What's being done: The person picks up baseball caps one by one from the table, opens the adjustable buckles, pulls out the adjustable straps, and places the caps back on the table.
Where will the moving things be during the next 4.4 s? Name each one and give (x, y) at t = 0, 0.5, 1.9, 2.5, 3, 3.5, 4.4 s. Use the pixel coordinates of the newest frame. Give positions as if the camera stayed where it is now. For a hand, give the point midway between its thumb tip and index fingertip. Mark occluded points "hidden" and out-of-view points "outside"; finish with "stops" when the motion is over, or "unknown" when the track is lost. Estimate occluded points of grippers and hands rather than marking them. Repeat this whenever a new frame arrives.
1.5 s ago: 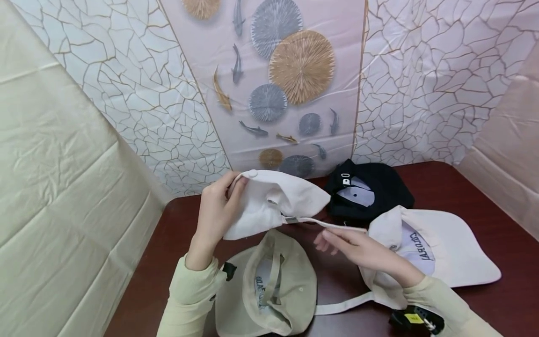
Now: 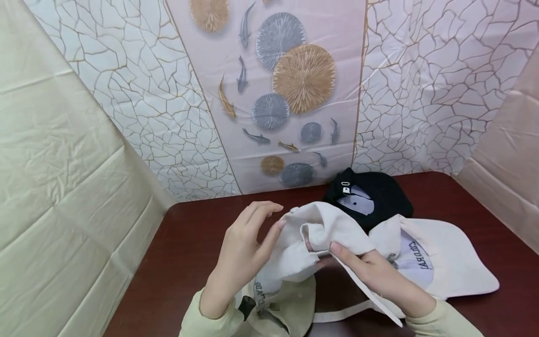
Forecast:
white baseball cap with metal buckle: (315, 239) (321, 222) (311, 224) (314, 225) (317, 227) (321, 232) (327, 240)
left hand: (288, 215) (300, 232) (292, 233) (297, 242) (297, 241) (277, 248) (264, 241)
right hand: (330, 242) (320, 211) (309, 221) (312, 228) (317, 240) (337, 231) (341, 234)

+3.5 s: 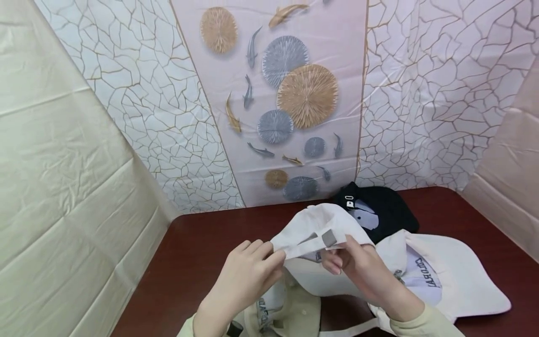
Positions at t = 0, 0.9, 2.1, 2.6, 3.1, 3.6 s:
white baseball cap with metal buckle: (324, 243) (331, 252) (279, 199) (246, 210) (248, 213) (278, 219)
left hand: (280, 259) (268, 252) (238, 174) (208, 177) (224, 169) (295, 190)
right hand: (340, 243) (345, 245) (307, 188) (264, 210) (263, 213) (295, 226)

